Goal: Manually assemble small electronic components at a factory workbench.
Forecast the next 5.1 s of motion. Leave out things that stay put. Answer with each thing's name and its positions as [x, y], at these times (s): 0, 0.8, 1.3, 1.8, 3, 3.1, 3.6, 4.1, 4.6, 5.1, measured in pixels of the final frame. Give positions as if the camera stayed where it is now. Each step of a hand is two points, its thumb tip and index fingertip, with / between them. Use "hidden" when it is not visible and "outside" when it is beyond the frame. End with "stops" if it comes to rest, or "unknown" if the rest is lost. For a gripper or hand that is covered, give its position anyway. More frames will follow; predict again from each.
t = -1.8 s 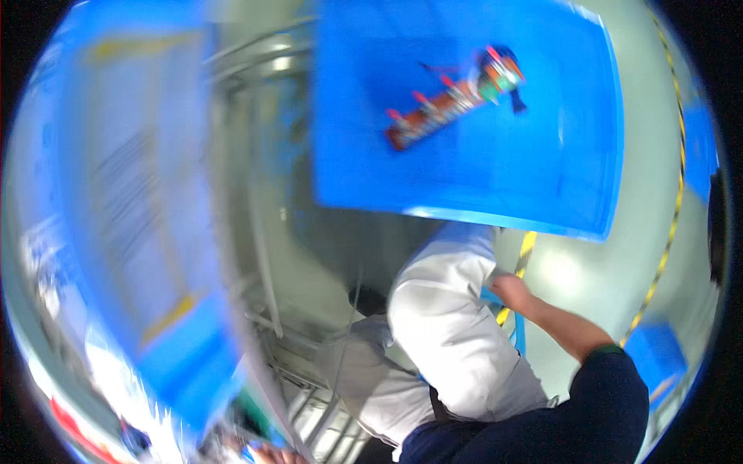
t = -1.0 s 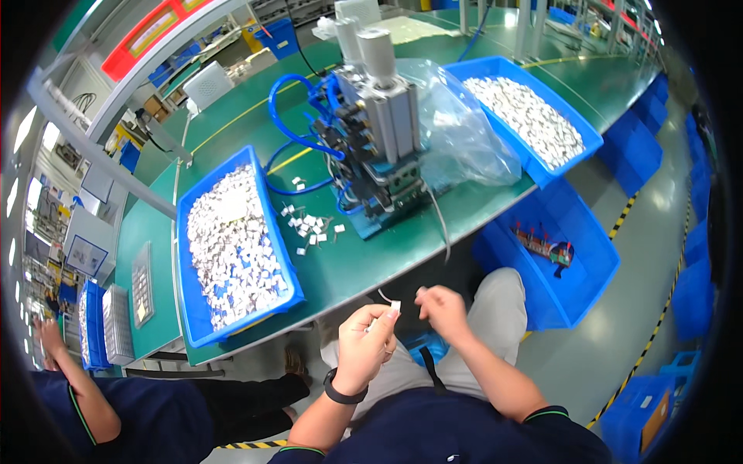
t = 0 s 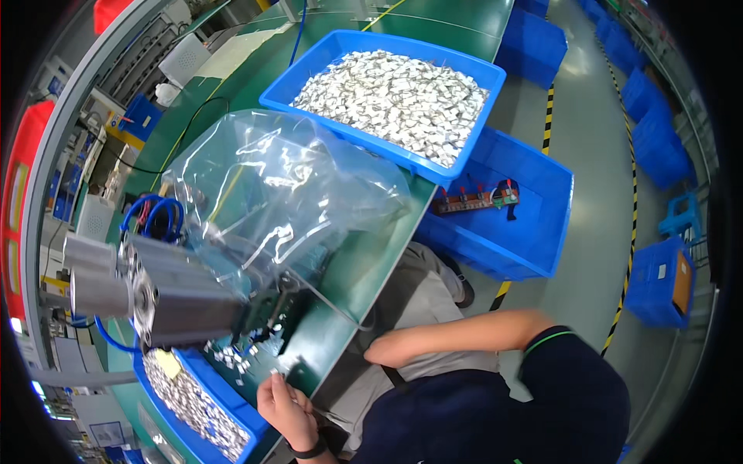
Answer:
bunch of small white wire-lead components: hidden hidden hidden [334, 432] [330, 422] [321, 416] [292, 380] [300, 370] [299, 375] [299, 377]
small white wire-lead component: [274, 372] [329, 393] [350, 410] [347, 416] [343, 404] [333, 398] [324, 386] [327, 360] [310, 323] [308, 321]
left hand: [272, 377]/[281, 380] [327, 399]/[332, 398] [353, 412]/[359, 411] [348, 421]/[355, 420] [341, 413]/[350, 412] [333, 404]/[342, 404] [304, 371]/[311, 361] [307, 356]/[312, 348] [305, 358]/[302, 351] [306, 358]/[304, 352]
right hand: [389, 360]/[383, 359] [360, 412]/[350, 392] [362, 419]/[351, 412] [359, 428]/[345, 421] [359, 414]/[344, 412] [349, 406]/[334, 403] [334, 382]/[324, 380] [339, 359]/[327, 355] [320, 317]/[310, 316] [318, 315]/[308, 314]

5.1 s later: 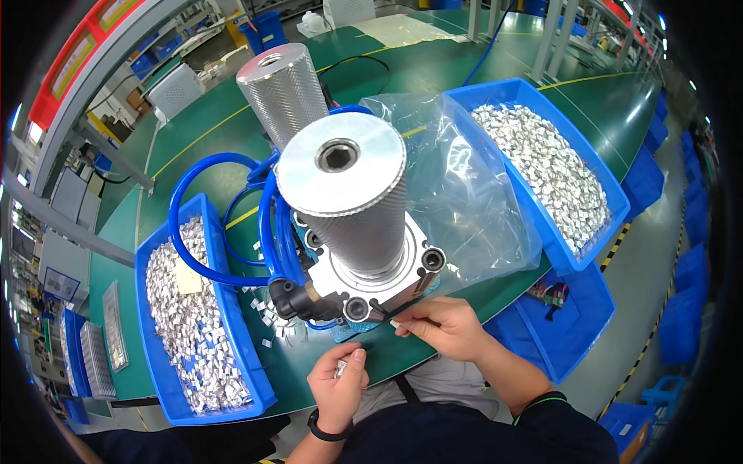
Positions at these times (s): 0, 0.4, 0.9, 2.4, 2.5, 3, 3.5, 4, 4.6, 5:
bunch of small white wire-lead components: [340, 369] [341, 367] [341, 364] hidden hidden [346, 394] [386, 370] [379, 398] [373, 439] [373, 438]
small white wire-lead component: [396, 324] [395, 324] [408, 351] hidden hidden hidden hidden hidden hidden hidden
right hand: [410, 323]/[400, 318] [411, 323]/[400, 319] [423, 355]/[413, 353] [463, 374]/[458, 378] [452, 378]/[448, 382] [471, 364]/[473, 364] [408, 385]/[400, 364] [383, 388]/[378, 373] [386, 451]/[385, 446] [390, 447]/[384, 443]

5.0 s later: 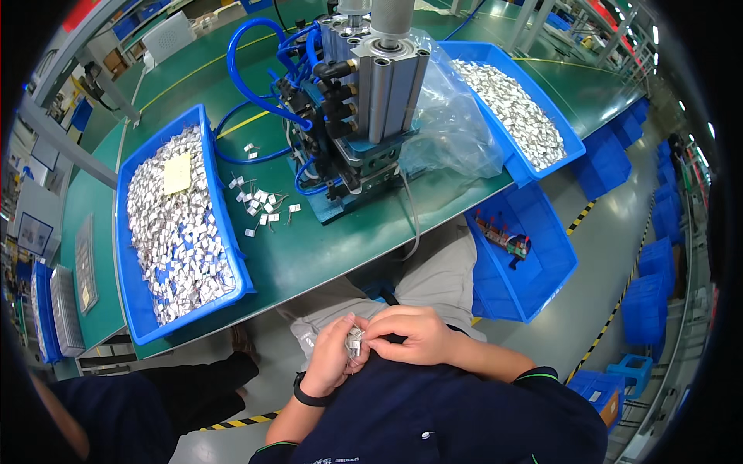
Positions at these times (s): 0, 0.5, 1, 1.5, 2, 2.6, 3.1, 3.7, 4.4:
bunch of small white wire-lead components: [354, 341] [347, 289] [338, 247] [336, 251] [334, 253] [354, 247] [368, 249] stops
small white wire-lead component: hidden [379, 279] [392, 217] [382, 203] [381, 204] [411, 220] hidden hidden hidden
small white wire-lead component: hidden hidden hidden hidden hidden hidden hidden [377, 217] [394, 208]
left hand: [348, 316]/[369, 329] [366, 278]/[374, 269] [354, 230]/[361, 228] [350, 234]/[357, 234] [349, 234]/[356, 234] [368, 230]/[375, 227] [350, 210]/[379, 214] [355, 214]/[381, 218] [362, 216]/[375, 215]
right hand: [374, 341]/[369, 333] [394, 289]/[387, 279] [402, 223]/[394, 216] [391, 206]/[383, 201] [390, 205]/[383, 200] [433, 224]/[427, 216] [381, 244]/[373, 228] [392, 216]/[386, 215] [403, 213]/[396, 207]

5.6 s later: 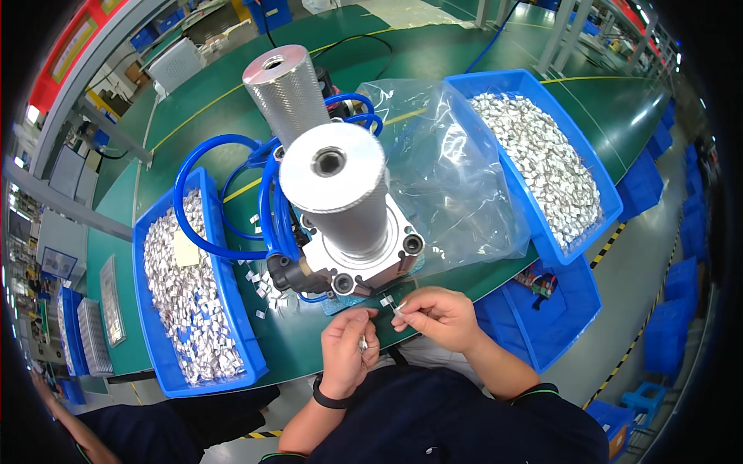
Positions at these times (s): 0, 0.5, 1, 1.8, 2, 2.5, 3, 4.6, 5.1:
bunch of small white wire-lead components: [362, 343] [363, 347] [356, 351] [363, 332] [372, 337] [361, 334] [375, 343] hidden [349, 328]
small white wire-lead component: [387, 300] [387, 300] [384, 304] [391, 324] [395, 327] [394, 323] [404, 324] [385, 301] [395, 319]
left hand: [360, 315]/[373, 313] [365, 316]/[377, 311] [354, 324]/[366, 320] [383, 324]/[385, 320] [393, 331]/[391, 326] [385, 325]/[388, 325] [385, 314]/[392, 318] [368, 313]/[372, 315] [366, 313]/[369, 316]
right hand: [410, 316]/[402, 309] [541, 256]/[543, 243] [401, 313]/[397, 298] [406, 329]/[401, 321] [406, 331]/[403, 323] [430, 307]/[430, 298] [410, 331]/[408, 322] [397, 304]/[391, 295] [405, 324]/[398, 316]

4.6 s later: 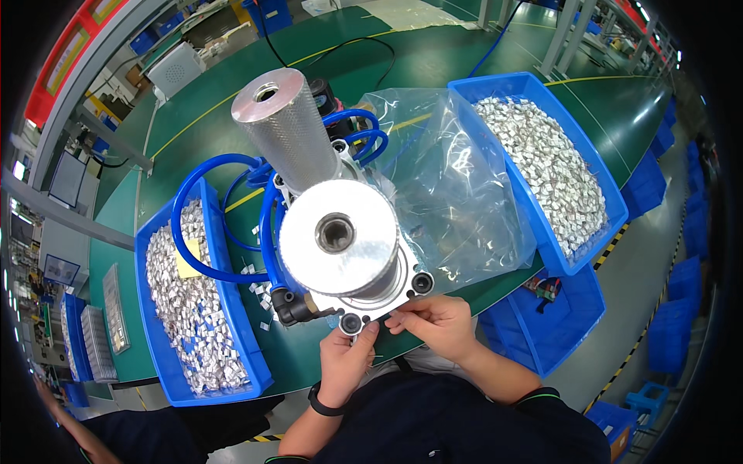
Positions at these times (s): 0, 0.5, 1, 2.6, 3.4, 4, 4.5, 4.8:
bunch of small white wire-lead components: hidden [353, 340] [366, 350] [373, 344] [349, 371] [352, 376] [382, 332] [377, 329]
small white wire-lead component: [389, 316] [399, 333] [401, 344] hidden hidden hidden hidden hidden
left hand: [372, 325]/[376, 326] [370, 325]/[373, 327] [386, 340]/[392, 331] [368, 311]/[388, 320] [350, 350]/[358, 354] [355, 348]/[350, 362] [403, 322]/[410, 316] [401, 314]/[407, 311]
right hand: [402, 317]/[395, 308] [410, 337]/[402, 328] [413, 346]/[403, 340] [400, 320]/[397, 315] [401, 352]/[398, 347] [412, 362]/[412, 362] [423, 324]/[421, 316] [422, 327]/[417, 319]

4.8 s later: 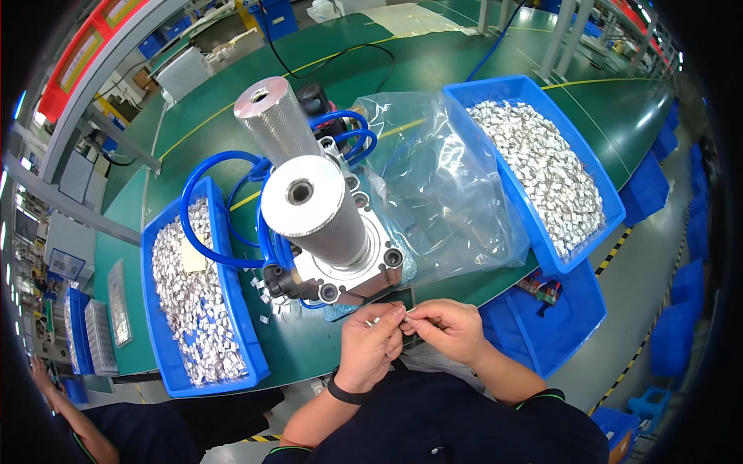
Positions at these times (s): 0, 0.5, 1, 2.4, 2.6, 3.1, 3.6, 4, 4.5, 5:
bunch of small white wire-lead components: [371, 322] [359, 325] [359, 325] [401, 337] [386, 341] [383, 342] [399, 336] [384, 342] [356, 348] [374, 324]
small white wire-lead component: [406, 319] [401, 299] hidden [457, 333] [428, 339] [426, 338] hidden hidden hidden hidden
small white wire-lead component: hidden hidden hidden hidden hidden hidden [413, 332] [392, 338] [424, 313] [406, 323]
left hand: [395, 309]/[401, 305] [379, 313]/[382, 309] [378, 314]/[382, 309] [417, 336]/[426, 320] [414, 332]/[422, 325] [412, 334]/[416, 328] [422, 348]/[425, 307] [407, 347]/[408, 302] [363, 322]/[370, 315] [395, 315]/[401, 316]
right hand: [416, 322]/[411, 314] [411, 304]/[404, 297] [409, 302]/[403, 294] [470, 339]/[464, 332] [441, 344]/[434, 336] [441, 343]/[434, 336] [414, 343]/[410, 323] [399, 342]/[399, 332] [432, 318]/[427, 308] [419, 330]/[411, 323]

